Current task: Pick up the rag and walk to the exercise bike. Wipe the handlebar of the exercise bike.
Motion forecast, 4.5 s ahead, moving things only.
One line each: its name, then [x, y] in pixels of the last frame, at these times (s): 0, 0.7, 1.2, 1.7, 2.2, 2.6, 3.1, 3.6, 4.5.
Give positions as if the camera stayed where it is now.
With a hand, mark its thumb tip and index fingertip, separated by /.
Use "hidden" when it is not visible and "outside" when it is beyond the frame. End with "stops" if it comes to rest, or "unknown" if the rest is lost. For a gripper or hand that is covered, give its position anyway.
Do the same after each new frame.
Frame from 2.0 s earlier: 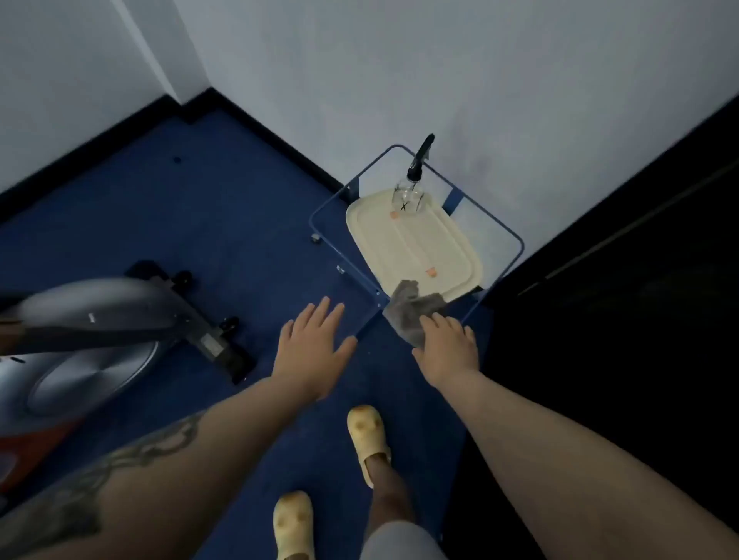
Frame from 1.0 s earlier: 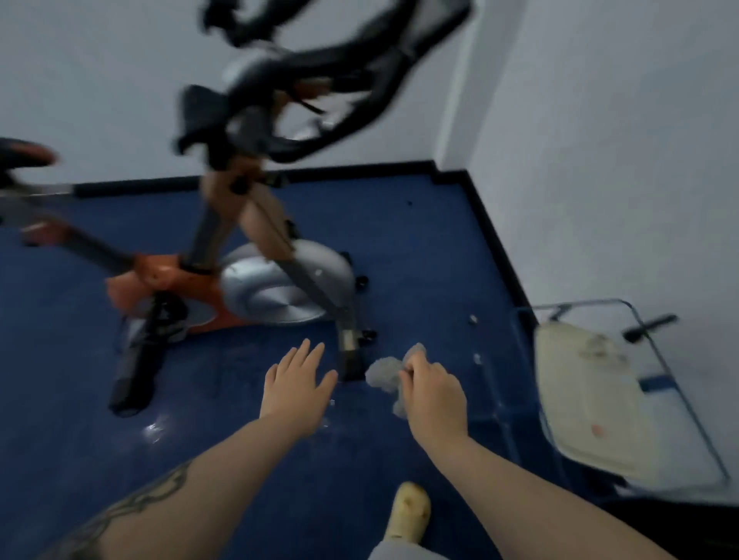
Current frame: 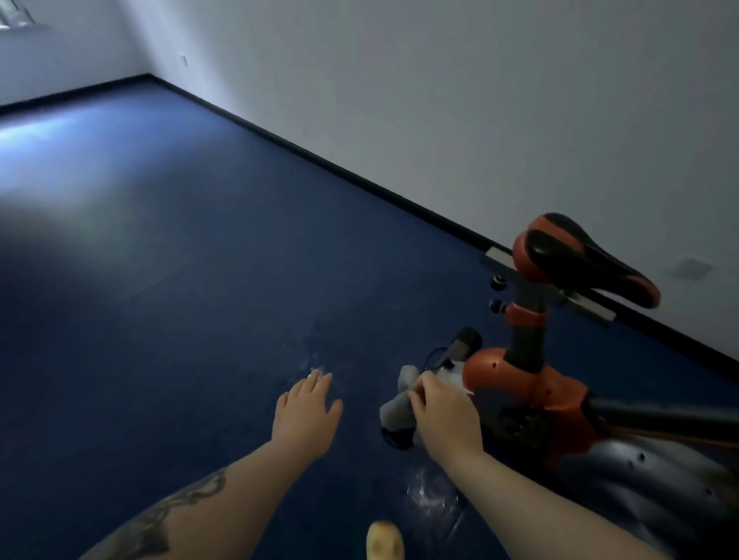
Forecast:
gray cleaning rag: [401, 402] [356, 252] [408, 193] [472, 167] [534, 181] [613, 189] outside outside outside
left hand: [337, 396]/[326, 368] [297, 252]/[297, 246] [388, 181]/[392, 178] [444, 148]/[450, 148] [534, 160]/[547, 164] [630, 165]/[648, 170] outside outside outside
right hand: [412, 389]/[418, 396] [366, 244]/[370, 249] [421, 185]/[423, 191] [489, 161]/[488, 166] [554, 179]/[549, 183] [639, 189]/[631, 192] outside outside outside

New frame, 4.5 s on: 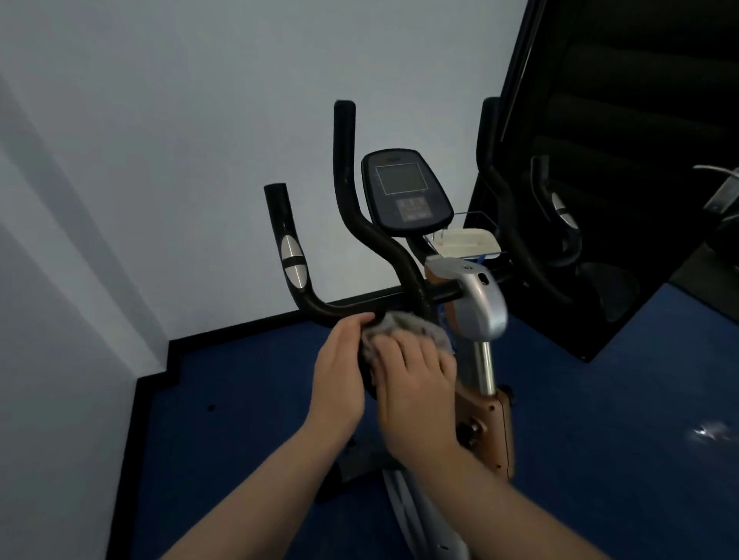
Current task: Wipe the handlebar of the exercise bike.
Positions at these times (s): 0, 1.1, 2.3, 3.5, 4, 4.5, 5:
gray cleaning rag: [404, 331] [384, 312] [393, 321] [420, 269] [418, 279] [423, 297] [378, 233]
left hand: [352, 323]/[379, 315] [355, 316]/[377, 329] [362, 324]/[388, 334] [401, 298]/[397, 274] [400, 307]/[398, 286] [397, 299]/[400, 284] [316, 206]/[326, 198]
right hand: [378, 359]/[378, 341] [392, 298]/[397, 304] [386, 336]/[386, 315] [405, 272]/[410, 256] [404, 274]/[411, 272] [405, 293]/[411, 291] [365, 216]/[375, 219]

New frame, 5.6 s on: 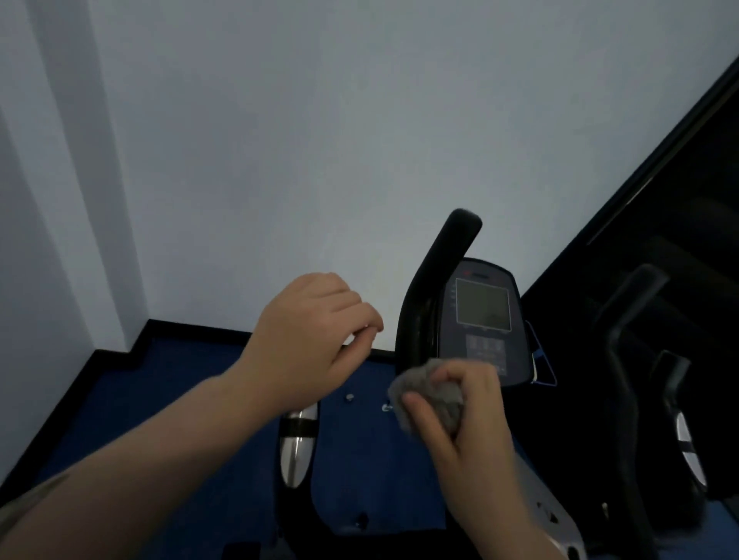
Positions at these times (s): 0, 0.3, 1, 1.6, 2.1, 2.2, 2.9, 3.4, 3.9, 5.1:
gray cleaning rag: [425, 396] [413, 349] [421, 320] [444, 291] [477, 255] [454, 273] [445, 297] [415, 228] [397, 328] [445, 381]
left hand: [367, 325]/[370, 334] [367, 318]/[373, 330] [371, 319]/[378, 331] [384, 274]/[381, 275] [376, 273]/[376, 282] [375, 272]/[375, 281] [370, 267]/[373, 280] [364, 261]/[364, 279] [357, 246]/[364, 278] [428, 423]/[453, 415]
right hand: [403, 388]/[425, 378] [397, 335]/[406, 334] [405, 310]/[409, 298] [437, 273]/[439, 260] [501, 200]/[505, 213] [477, 224]/[482, 241] [454, 255]/[466, 271] [421, 206]/[425, 221] [369, 314]/[390, 321] [423, 368]/[438, 370]

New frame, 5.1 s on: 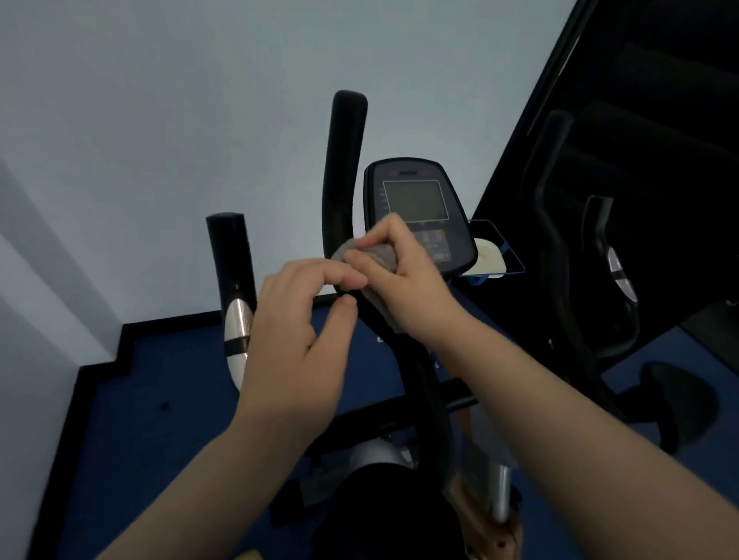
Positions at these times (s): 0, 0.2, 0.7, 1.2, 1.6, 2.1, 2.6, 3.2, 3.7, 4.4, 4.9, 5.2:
gray cleaning rag: [369, 263] [434, 372] [464, 407] [456, 410] [449, 412] [441, 414] [384, 425] [315, 410] [291, 419] [227, 288] [236, 223] [189, 300]
left hand: [347, 296]/[369, 283] [364, 344]/[386, 331] [401, 382]/[406, 339] [414, 383]/[416, 319] [406, 382]/[415, 320] [373, 366]/[376, 306] [232, 346]/[261, 313] [224, 261]/[238, 213] [214, 240]/[249, 209] [161, 211]/[215, 195] [156, 221]/[201, 187] [164, 231]/[212, 199]
right hand: [346, 257]/[360, 255] [418, 376]/[437, 374] [451, 389]/[460, 402] [454, 346]/[445, 354] [447, 357]/[437, 366] [426, 420]/[426, 402] [383, 451]/[358, 430] [298, 437]/[295, 388] [238, 449]/[261, 428] [195, 286]/[236, 284] [220, 236]/[245, 204] [191, 313]/[233, 264]

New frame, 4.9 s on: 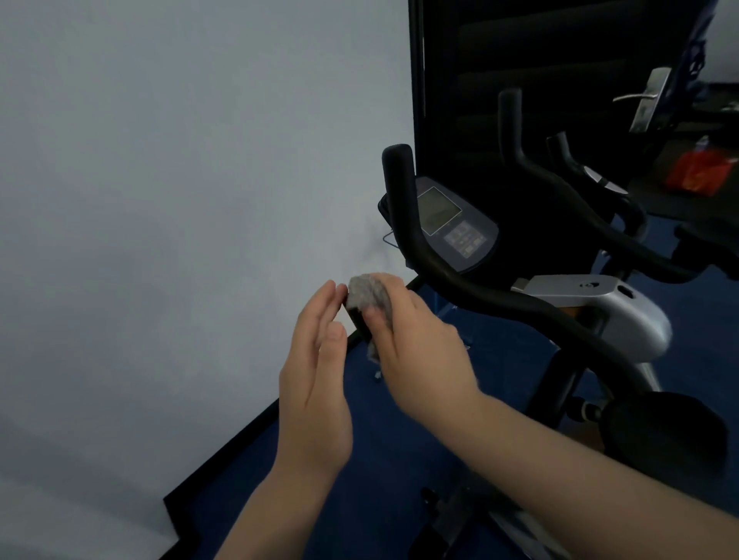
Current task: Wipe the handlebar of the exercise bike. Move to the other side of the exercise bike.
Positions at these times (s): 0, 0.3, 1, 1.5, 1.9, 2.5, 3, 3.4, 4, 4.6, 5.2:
gray cleaning rag: [368, 296] [400, 371] [495, 426] [480, 414] [527, 393] [540, 374] [470, 396] [421, 338] [382, 291] [559, 511] hidden
left hand: [332, 325]/[334, 281] [343, 329]/[348, 285] [381, 307]/[402, 287] [438, 342]/[430, 360] [436, 346]/[427, 369] [436, 347]/[426, 369] [419, 348]/[436, 348] [348, 315]/[360, 277] [374, 328]/[356, 275] [534, 510]/[497, 418] unknown
right hand: [366, 312]/[363, 277] [423, 376]/[405, 324] [388, 335]/[396, 321] [508, 403]/[493, 382] [536, 388]/[590, 369] [547, 377]/[590, 361] [490, 426]/[483, 377] [431, 366]/[439, 352] [371, 332]/[378, 275] outside/[586, 493] unknown

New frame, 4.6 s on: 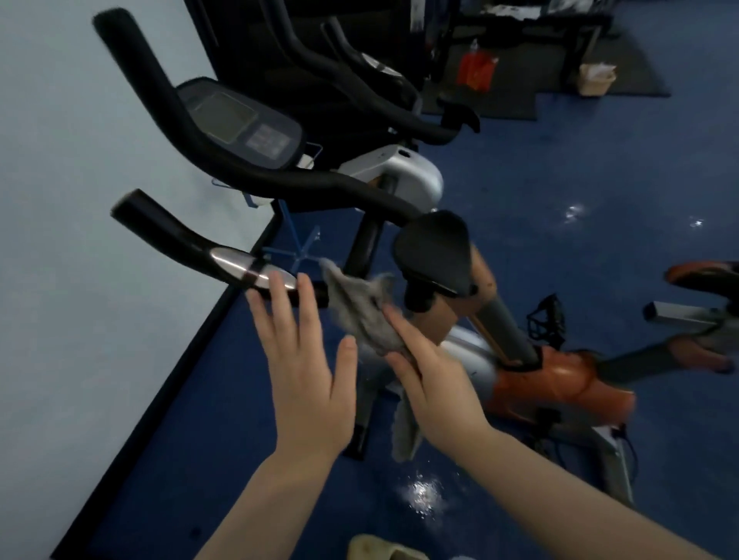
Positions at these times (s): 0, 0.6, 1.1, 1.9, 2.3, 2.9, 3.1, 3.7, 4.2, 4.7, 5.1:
gray cleaning rag: [372, 323] outside outside outside outside outside outside [648, 146] [538, 146] [479, 58] [450, 100]
left hand: [346, 326]/[298, 268] outside outside outside outside outside outside [643, 184]/[646, 188] [556, 171]/[549, 177] [488, 138]/[482, 128] [457, 108]/[444, 107]
right hand: [387, 352]/[385, 301] outside outside outside outside outside outside [652, 135]/[637, 144] [536, 137]/[526, 147] [473, 51]/[466, 42] [467, 108]/[465, 107]

